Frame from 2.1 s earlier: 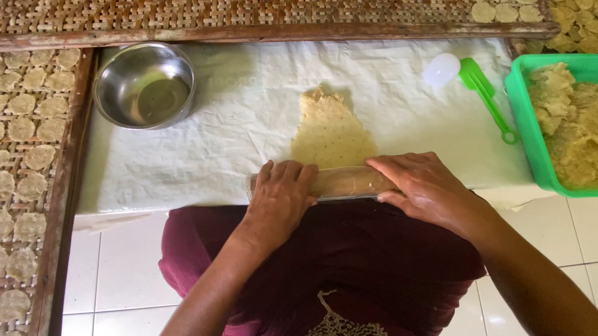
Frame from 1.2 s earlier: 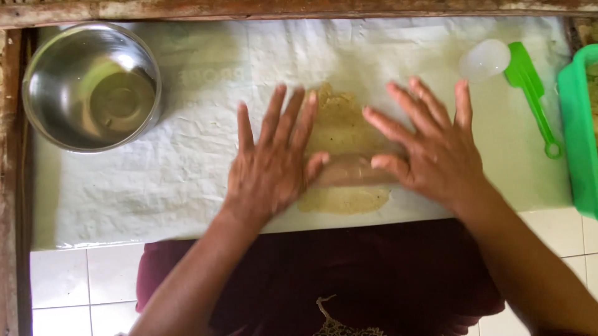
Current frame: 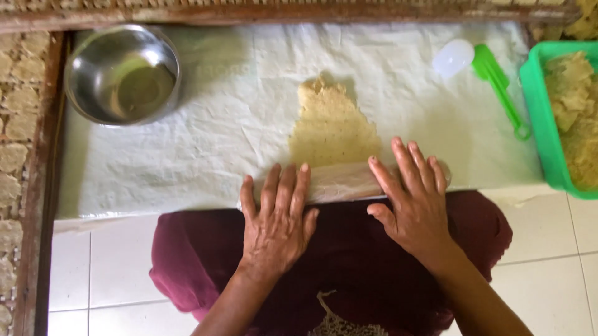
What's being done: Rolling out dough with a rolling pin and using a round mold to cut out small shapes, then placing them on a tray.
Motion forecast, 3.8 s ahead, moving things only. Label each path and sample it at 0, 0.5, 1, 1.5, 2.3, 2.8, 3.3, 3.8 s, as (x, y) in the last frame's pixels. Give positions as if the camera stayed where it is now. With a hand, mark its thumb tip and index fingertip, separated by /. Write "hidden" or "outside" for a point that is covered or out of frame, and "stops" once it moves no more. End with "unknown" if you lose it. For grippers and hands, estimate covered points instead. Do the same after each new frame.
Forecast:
plastic-wrapped wooden rolling pin: (346, 183) (335, 112) (334, 121) (339, 145) (334, 90) (331, 102) (334, 113) (333, 118)
left hand: (316, 211)/(302, 166) (304, 62)/(289, 16) (299, 81)/(286, 39) (311, 132)/(291, 99) (296, 114)/(297, 64) (304, 118)/(286, 74) (308, 74)/(292, 29) (305, 97)/(288, 59)
right hand: (372, 207)/(373, 159) (356, 56)/(361, 31) (349, 71)/(347, 44) (353, 129)/(358, 87) (352, 111)/(353, 67) (352, 112)/(356, 75) (355, 75)/(347, 60) (354, 95)/(351, 70)

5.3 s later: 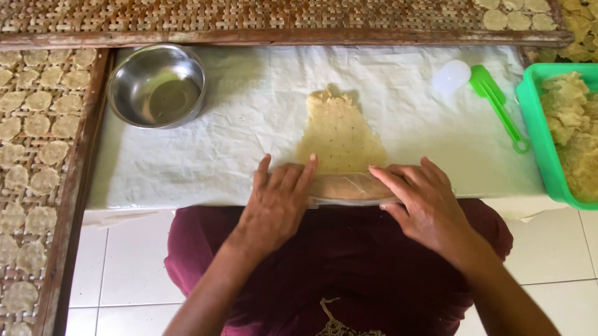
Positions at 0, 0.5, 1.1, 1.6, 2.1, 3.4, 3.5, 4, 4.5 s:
plastic-wrapped wooden rolling pin: (348, 186) (343, 149) (346, 154) (347, 178) (343, 130) (339, 114) (338, 118) (341, 131) (342, 123)
left hand: (311, 201)/(311, 156) (315, 125)/(305, 87) (315, 137)/(303, 102) (314, 201)/(312, 153) (324, 133)/(305, 89) (306, 94)/(297, 62) (305, 98)/(295, 69) (310, 130)/(299, 100) (322, 86)/(307, 42)
right hand: (384, 207)/(374, 167) (365, 129)/(363, 100) (366, 145)/(366, 110) (379, 198)/(373, 154) (360, 133)/(366, 92) (358, 90)/(358, 65) (358, 95)/(358, 67) (360, 132)/(371, 93) (365, 87)/(366, 66)

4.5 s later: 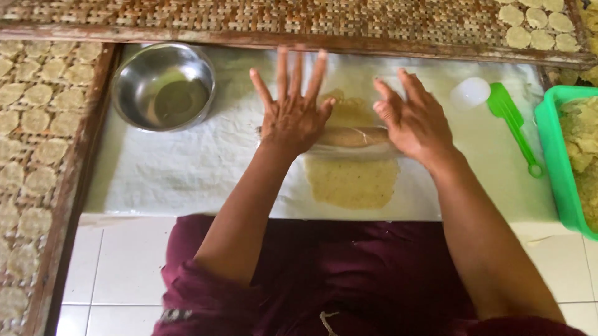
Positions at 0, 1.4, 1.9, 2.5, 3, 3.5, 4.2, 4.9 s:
plastic-wrapped wooden rolling pin: (351, 139) (345, 185) (345, 203) (349, 150) (352, 192) (345, 177) (348, 164) (396, 166)
left hand: (334, 100)/(320, 53) (322, 161)/(304, 132) (321, 198)/(305, 161) (320, 106)/(306, 63) (327, 218)/(326, 165) (338, 187)/(317, 130) (329, 155)/(316, 115) (348, 180)/(383, 130)
right hand: (379, 103)/(380, 79) (385, 161)/(386, 136) (384, 203)/(398, 165) (381, 109)/(382, 85) (383, 213)/(394, 166) (370, 188)/(380, 140) (379, 163)/(378, 116) (399, 190)/(403, 151)

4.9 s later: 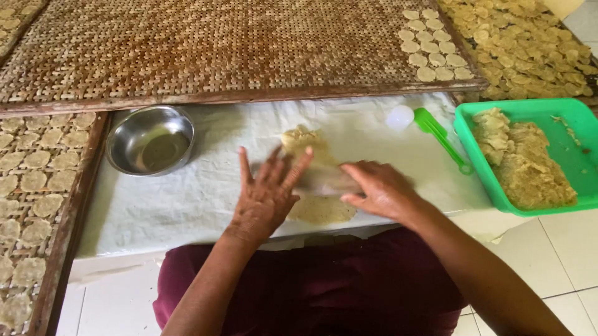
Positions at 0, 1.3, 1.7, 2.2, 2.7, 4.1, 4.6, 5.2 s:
plastic-wrapped wooden rolling pin: (332, 179) hidden (386, 150) stops
small white round plastic mold: (399, 118) (321, 129) (275, 168) (277, 167) (276, 167) (292, 160) (276, 165) (275, 166)
left hand: (298, 199)/(312, 150) (225, 191)/(236, 180) (228, 183)/(238, 164) (234, 186)/(244, 169) (234, 188)/(245, 169) (222, 191)/(234, 180) stops
right hand: (344, 203)/(339, 170) (324, 140)/(315, 119) (282, 180)/(264, 163) (282, 179)/(264, 159) (286, 171)/(264, 159) (299, 171)/(280, 152) (283, 176)/(265, 156) (281, 175)/(265, 157)

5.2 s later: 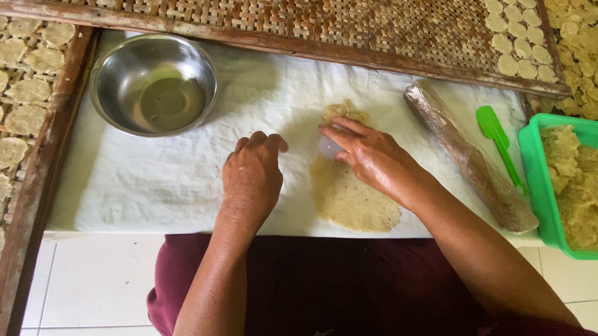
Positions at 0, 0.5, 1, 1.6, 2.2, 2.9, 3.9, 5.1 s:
small white round plastic mold: (333, 144) (382, 142) (366, 147) (363, 149) (364, 147) (415, 132) (327, 171) (369, 166)
right hand: (337, 157)/(321, 128) (383, 156)/(375, 122) (367, 159)/(358, 129) (363, 161)/(353, 132) (364, 159)/(355, 128) (408, 147)/(410, 111) (331, 190)/(314, 157) (370, 180)/(357, 151)

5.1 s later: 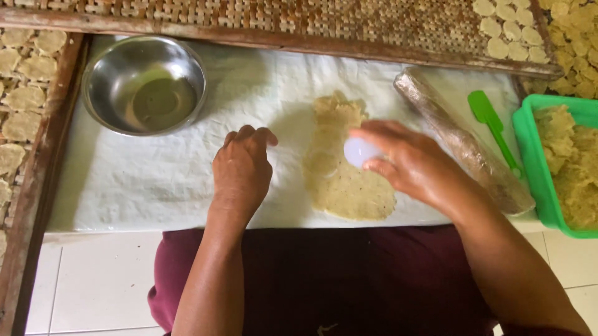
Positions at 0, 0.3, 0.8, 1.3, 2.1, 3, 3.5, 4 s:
small white round plastic mold: (362, 151) (355, 164) (352, 162) (353, 164) (375, 154) (352, 159) (395, 129) (384, 153)
right hand: (364, 165)/(349, 136) (360, 178)/(347, 146) (357, 178)/(344, 146) (357, 179)/(344, 149) (374, 166)/(361, 138) (355, 173)/(342, 142) (390, 143)/(385, 115) (386, 167)/(375, 135)

